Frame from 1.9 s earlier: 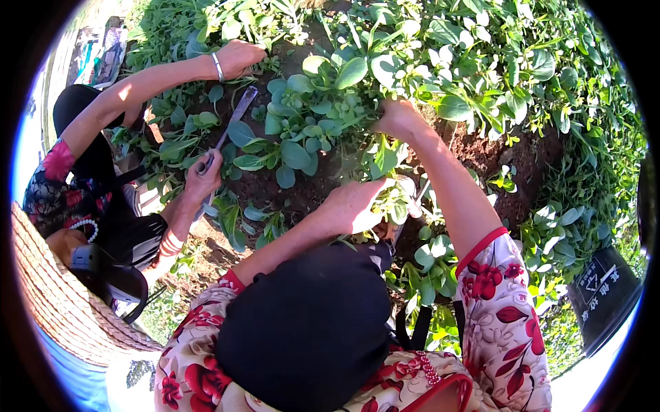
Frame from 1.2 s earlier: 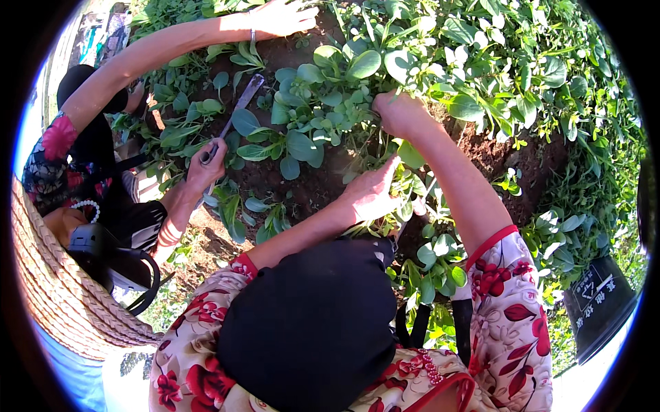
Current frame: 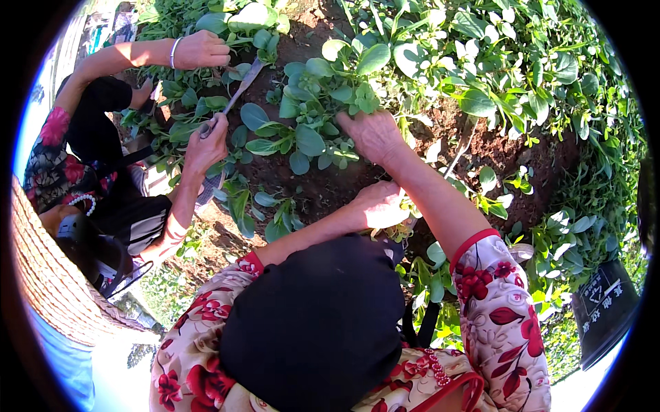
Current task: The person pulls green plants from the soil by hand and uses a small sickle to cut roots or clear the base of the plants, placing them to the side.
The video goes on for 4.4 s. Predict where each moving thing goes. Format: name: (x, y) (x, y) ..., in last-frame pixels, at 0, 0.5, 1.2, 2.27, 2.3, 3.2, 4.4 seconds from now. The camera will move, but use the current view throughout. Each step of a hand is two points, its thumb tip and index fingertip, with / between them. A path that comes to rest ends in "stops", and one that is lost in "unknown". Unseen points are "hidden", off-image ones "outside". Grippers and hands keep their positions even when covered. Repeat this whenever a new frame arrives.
bunch of small-leaved weeds: (406, 210) (408, 207) (413, 203) (417, 199) (415, 200) (418, 196) (541, 196)
left hand: (406, 211)/(406, 196) (405, 209)/(406, 190) (403, 209)/(412, 171) (404, 208)/(413, 172) (405, 207)/(413, 174) (405, 210)/(410, 175) (533, 153)/(546, 175)
right hand: (358, 132)/(349, 119) (362, 139)/(360, 134) (380, 113)/(380, 108) (382, 112)/(381, 114) (381, 119)/(380, 119) (389, 110)/(388, 103) (520, 188)/(526, 174)

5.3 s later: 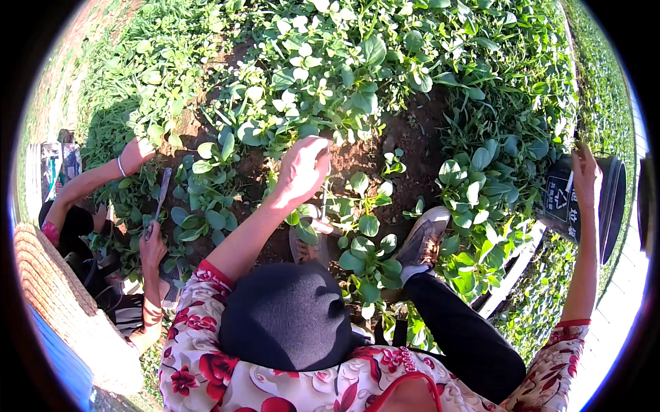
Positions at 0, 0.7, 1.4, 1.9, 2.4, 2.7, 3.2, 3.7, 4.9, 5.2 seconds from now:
small metal sickle: (325, 201) (325, 201) (325, 201) (325, 201) (325, 201) (325, 201) (325, 201) (340, 194) (333, 150) (346, 149)
bunch of leafy weeds with grass blades: hidden hidden hidden hidden hidden (336, 105) (332, 133) (332, 84) (308, 113) (296, 90)
left hand: (327, 157)/(326, 144) (301, 157)/(298, 141) (309, 170)/(305, 150) (302, 170)/(299, 154) (307, 173)/(303, 154) (301, 175)/(295, 158) (343, 157)/(318, 127) (332, 91)/(321, 105) (310, 130)/(304, 127) (299, 104)/(294, 103)
right hand: (575, 155)/(576, 145) (322, 131)/(327, 117) (330, 130)/(331, 124) (335, 127)/(335, 121) (324, 116)/(325, 103) (327, 117)/(329, 110) (329, 158)/(337, 157) (343, 229)/(340, 218) (345, 168)/(347, 162) (356, 170)/(359, 160)

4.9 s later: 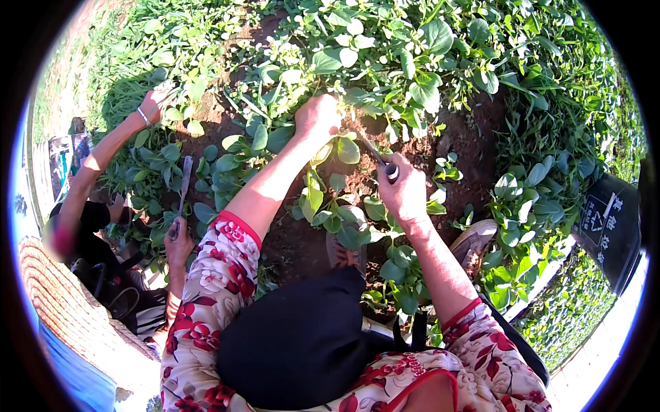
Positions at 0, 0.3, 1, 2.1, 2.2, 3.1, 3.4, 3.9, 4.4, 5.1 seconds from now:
small metal sickle: (373, 150) (392, 153) (382, 144) (377, 121) (390, 123) (372, 175) (366, 172) (365, 178) (355, 185) (511, 188)
bunch of leafy weeds with grass blades: (334, 98) (322, 72) (342, 90) (338, 76) (336, 61) (308, 131) (326, 132) (301, 134) (285, 137) (444, 71)
left hand: (338, 118)/(330, 114) (325, 88)/(318, 86) (340, 99)/(341, 97) (333, 89)/(340, 78) (343, 74)/(335, 69) (314, 156)/(309, 141) (332, 150)/(321, 150) (300, 152)/(297, 143) (285, 145)/(282, 140) (430, 82)/(428, 82)
right hand: (382, 168)/(384, 160) (398, 174)/(401, 162) (387, 160)/(387, 149) (383, 141)/(382, 128) (401, 151)/(403, 136) (389, 189)/(388, 177) (379, 184)/(378, 176) (378, 196)/(379, 184) (371, 208)/(367, 192) (506, 201)/(511, 199)

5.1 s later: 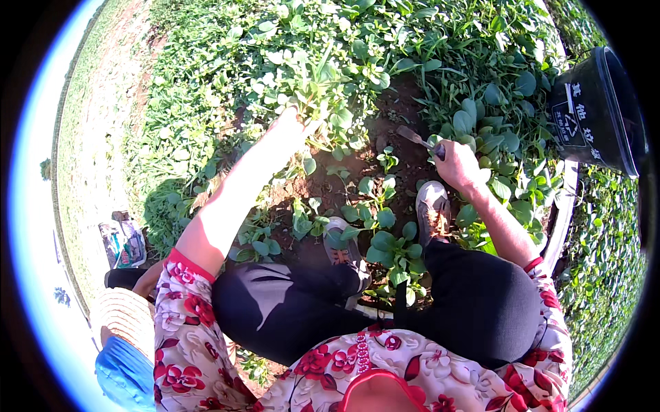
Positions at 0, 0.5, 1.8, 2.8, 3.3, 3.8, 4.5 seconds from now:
small metal sickle: (424, 144) (411, 149) (363, 118) (381, 128) (380, 138) (400, 114) (387, 96)
bunch of leafy weeds with grass blades: (312, 103) (376, 119) (330, 111) (314, 115) (318, 115) (367, 145) (339, 98)
left hand: (303, 117)/(311, 115) (388, 130)/(371, 119) (331, 121)/(328, 113) (317, 116)/(314, 115) (314, 118)/(312, 117) (352, 143)/(354, 138) (334, 103)/(332, 94)
right hand: (436, 157)/(442, 153) (413, 169)/(415, 161) (368, 140)/(369, 135) (389, 151)/(387, 144) (391, 163)/(389, 157) (407, 142)/(407, 133) (391, 111)/(390, 111)

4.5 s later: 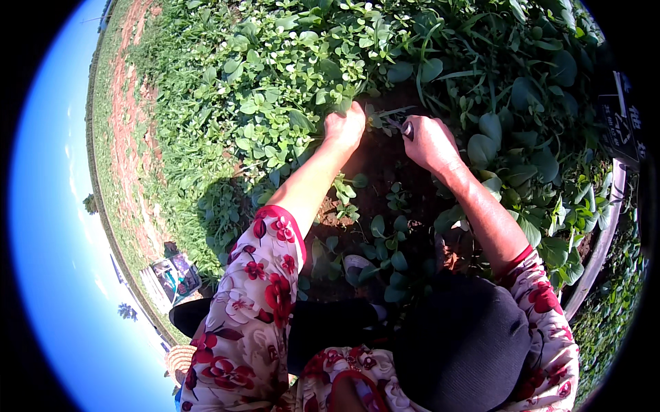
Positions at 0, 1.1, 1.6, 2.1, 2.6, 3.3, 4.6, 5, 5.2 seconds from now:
small metal sickle: (398, 126) (382, 172) stops
bunch of leafy weeds with grass blades: (357, 111) (340, 258) (327, 264) (327, 254) (332, 260) (329, 257) (328, 263) stops
small tuft of grass with roots: hidden hidden hidden hidden hidden hidden hidden (417, 84) (410, 138)
left hand: (352, 119)/(348, 107) (325, 276)/(335, 251) (313, 279)/(323, 260) (310, 270)/(322, 245) (310, 276)/(325, 246) (307, 274)/(317, 253) (306, 275)/(315, 259) stops
right hand: (411, 135)/(411, 132) (404, 97)/(402, 93) (386, 95)/(375, 84) (386, 89)/(385, 84) (426, 142)/(423, 139) (405, 74)/(403, 62) (417, 87)/(415, 77) (425, 85)/(425, 83) (424, 132)/(425, 130)

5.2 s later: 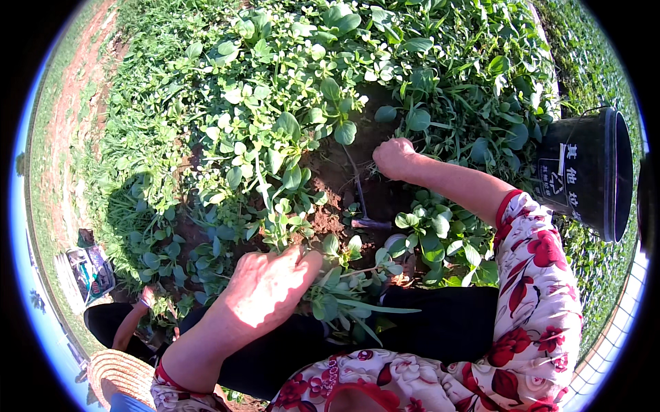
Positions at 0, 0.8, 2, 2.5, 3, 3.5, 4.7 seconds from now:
small tuft of grass with roots: (372, 168) (394, 126) (339, 217) (407, 173) (408, 179) (382, 195) (415, 134)
right hand: (387, 165)/(386, 163) (398, 127)/(398, 126) (363, 214)/(364, 206) (417, 175)/(418, 161) (419, 179)/(419, 174) (407, 192)/(406, 189) (420, 118)/(421, 108)

